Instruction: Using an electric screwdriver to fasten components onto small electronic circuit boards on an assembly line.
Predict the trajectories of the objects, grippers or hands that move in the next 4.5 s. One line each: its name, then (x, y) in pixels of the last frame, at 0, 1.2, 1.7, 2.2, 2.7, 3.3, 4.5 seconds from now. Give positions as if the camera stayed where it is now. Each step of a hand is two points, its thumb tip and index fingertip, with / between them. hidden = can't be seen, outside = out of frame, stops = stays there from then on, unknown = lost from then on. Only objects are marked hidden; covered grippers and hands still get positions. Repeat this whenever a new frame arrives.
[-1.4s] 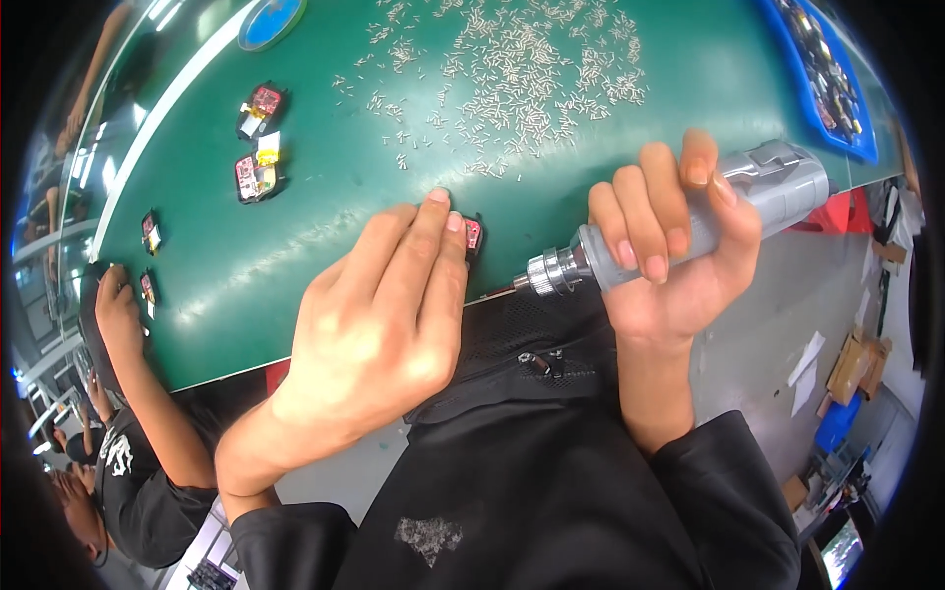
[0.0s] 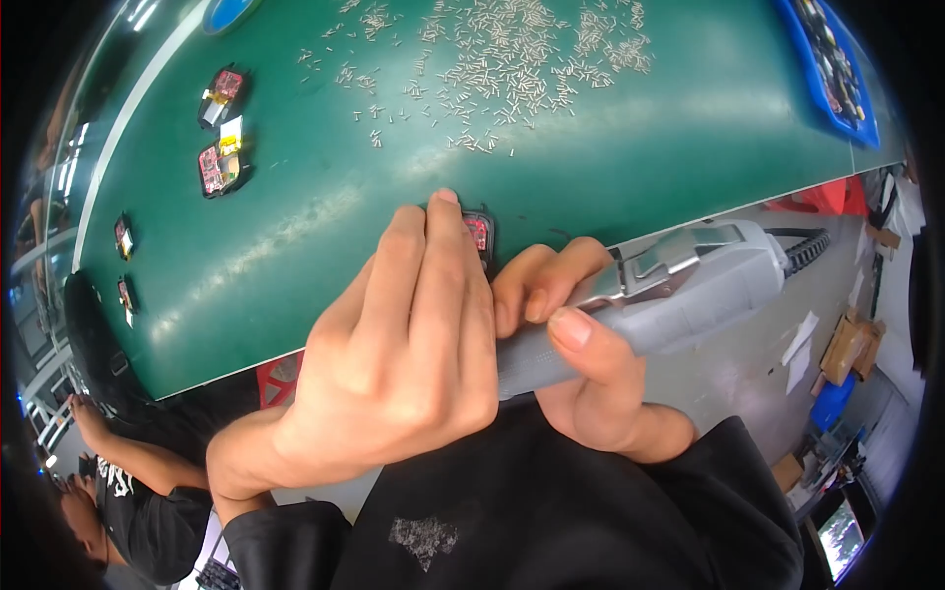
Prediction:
grey electric screwdriver: (628, 317) (607, 173) (691, 161) (718, 167) (728, 164) (738, 170) (743, 281)
red circuit board in black case: (472, 239) (488, 259) (470, 261) (126, 278) stops
left hand: (429, 285)/(444, 227) (424, 273)/(436, 236) (431, 309)/(433, 253) (181, 241)/(164, 199) (288, 86)/(292, 62) (348, 227)/(354, 206) (456, 318)/(470, 331)
right hand: (554, 318)/(545, 298) (779, 7)/(711, 129) (823, 170)/(742, 120) (753, 132)/(725, 139) (749, 139)/(728, 149) (761, 129)/(732, 139) (890, 260)/(859, 231)

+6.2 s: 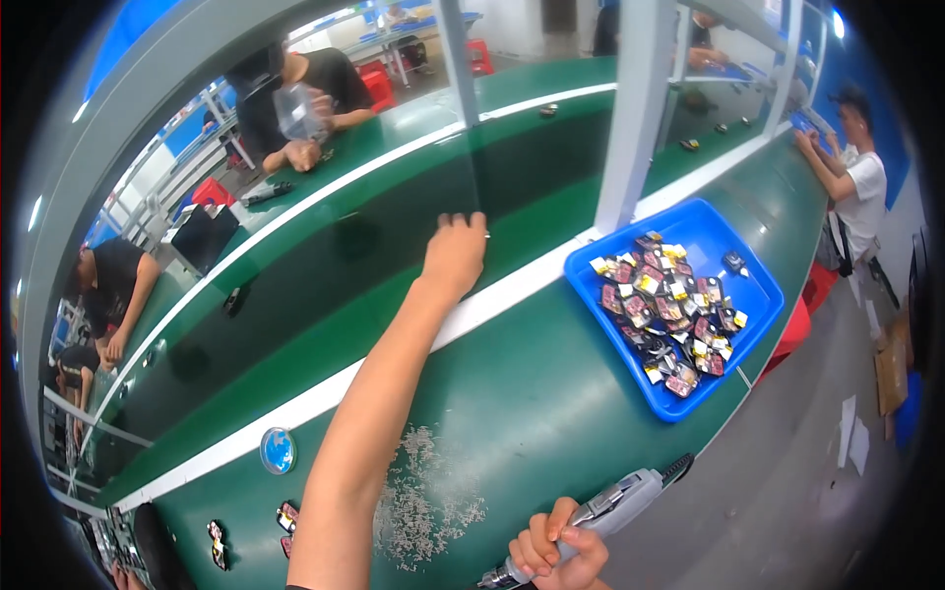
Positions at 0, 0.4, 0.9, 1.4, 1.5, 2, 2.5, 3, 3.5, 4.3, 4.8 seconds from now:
grey electric screwdriver: (579, 528) (581, 537) (511, 589) outside outside outside outside outside outside (501, 575) (497, 578)
red circuit board in black case: (481, 233) (415, 435) outside outside outside outside outside outside outside hidden hidden
left hand: (477, 245)/(474, 224) (382, 448)/(413, 412) outside/(362, 586) outside outside outside outside outside outside (333, 528)/(332, 522) outside
right hand: (568, 529)/(558, 536) (590, 527)/(576, 534) (531, 567)/(521, 573) outside outside outside outside outside outside (506, 568)/(496, 577) (501, 568)/(491, 578)

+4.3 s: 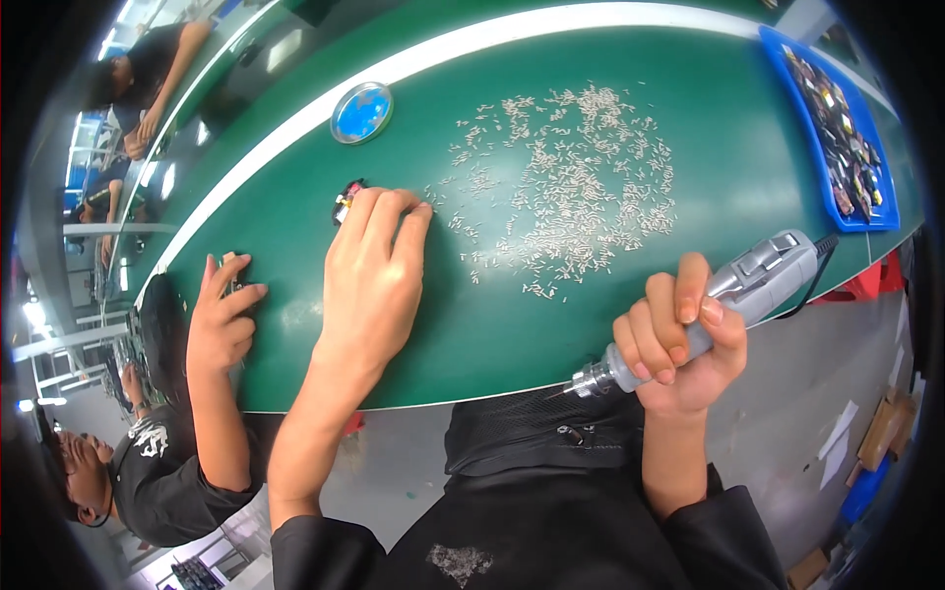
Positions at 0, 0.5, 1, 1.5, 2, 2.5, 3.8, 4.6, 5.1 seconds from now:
grey electric screwdriver: (701, 313) (701, 314) (696, 358) (698, 373) (702, 362) (710, 301) (736, 277) (705, 311) (580, 403)
red circuit board in black case: hidden hidden hidden hidden hidden hidden hidden (478, 323) (500, 346)
tiny silver screw: hidden hidden (522, 395) (525, 397) (547, 385) (543, 349) hidden (539, 369) hidden
left hand: (415, 228)/(421, 211) (465, 336)/(462, 337) (506, 388)/(523, 396) (515, 390)/(529, 399) (540, 377)/(538, 395) (377, 254)/(367, 253) outside (453, 356)/(464, 305) (473, 349)/(474, 332)
right hand: (714, 301)/(693, 315) (714, 297)/(691, 314) (800, 326)/(775, 320) (802, 361)/(776, 348) (799, 339)/(769, 338) (751, 277)/(731, 286) (680, 293)/(662, 312) (732, 289)/(713, 298) (546, 396)/(542, 393)

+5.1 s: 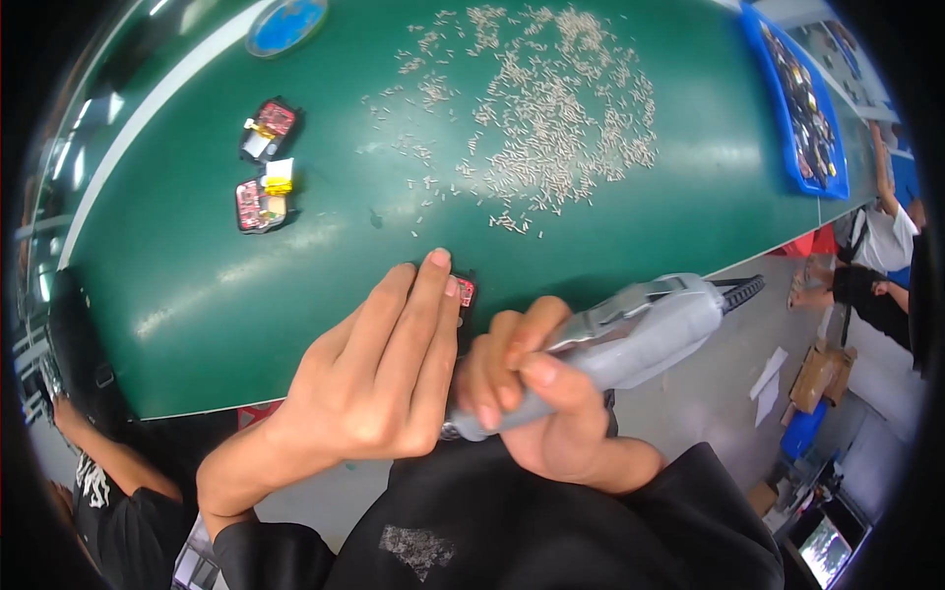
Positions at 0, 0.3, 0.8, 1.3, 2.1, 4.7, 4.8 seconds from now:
grey electric screwdriver: (576, 361) (571, 356) (660, 314) (642, 280) (666, 261) (704, 251) (706, 251)
red circuit board in black case: (461, 299) (458, 310) (464, 319) (472, 316) (486, 302) hidden (60, 319)
left hand: (426, 305)/(425, 284) (432, 330)/(423, 301) (411, 339)/(438, 296) (419, 328)/(436, 296) (435, 346)/(452, 303) (155, 451)/(135, 357) (285, 178)/(303, 132)
right hand: (534, 357)/(525, 353) (513, 364)/(510, 352) (798, 279)/(737, 300) (779, 232)/(717, 255) (736, 259)/(668, 255) (730, 218)/(710, 226) (732, 222)/(712, 231)

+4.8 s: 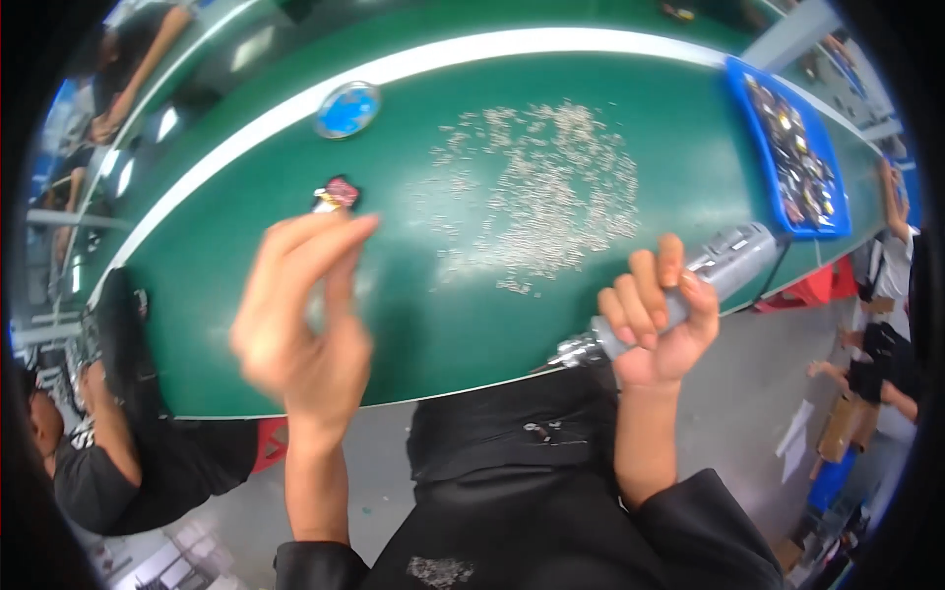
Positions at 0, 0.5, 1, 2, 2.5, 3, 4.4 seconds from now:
grey electric screwdriver: (672, 299) (672, 298) (673, 297) (676, 294) (677, 293) (656, 299) (673, 375)
left hand: (341, 244)/(355, 216) (377, 181)/(384, 157) (374, 205)/(391, 181) (386, 220)/(391, 211) unknown

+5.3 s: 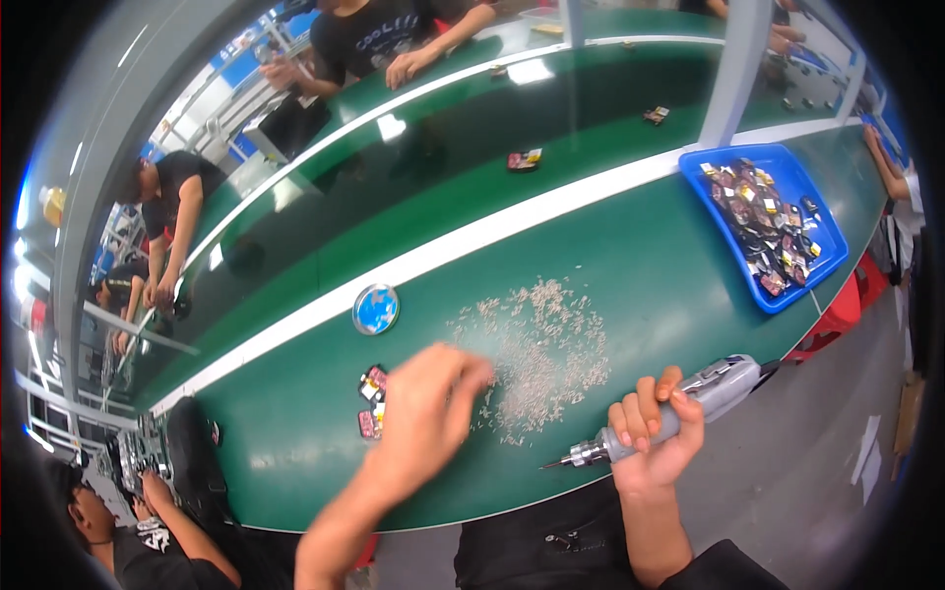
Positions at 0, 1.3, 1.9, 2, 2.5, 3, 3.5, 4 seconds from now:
grey electric screwdriver: (667, 413) (591, 482) (520, 514) (517, 513) (526, 466) (518, 465) stops
red circuit board in black case: (523, 159) (440, 489) (444, 490) (445, 490) (453, 489) (457, 489) stops
tiny silver screw: (543, 468) (484, 537) (473, 510) (471, 506) (462, 483) stops
left hand: (476, 367)/(476, 360) (445, 506)/(448, 477) (453, 516)/(451, 485) (453, 513)/(454, 487) stops
right hand: (681, 389)/(667, 397) (613, 455)/(604, 460) (501, 511)/(501, 505) (521, 503)/(517, 504) (545, 441)/(525, 450) (524, 445)/(517, 453) (522, 451)/(516, 448) (514, 467)/(515, 452)

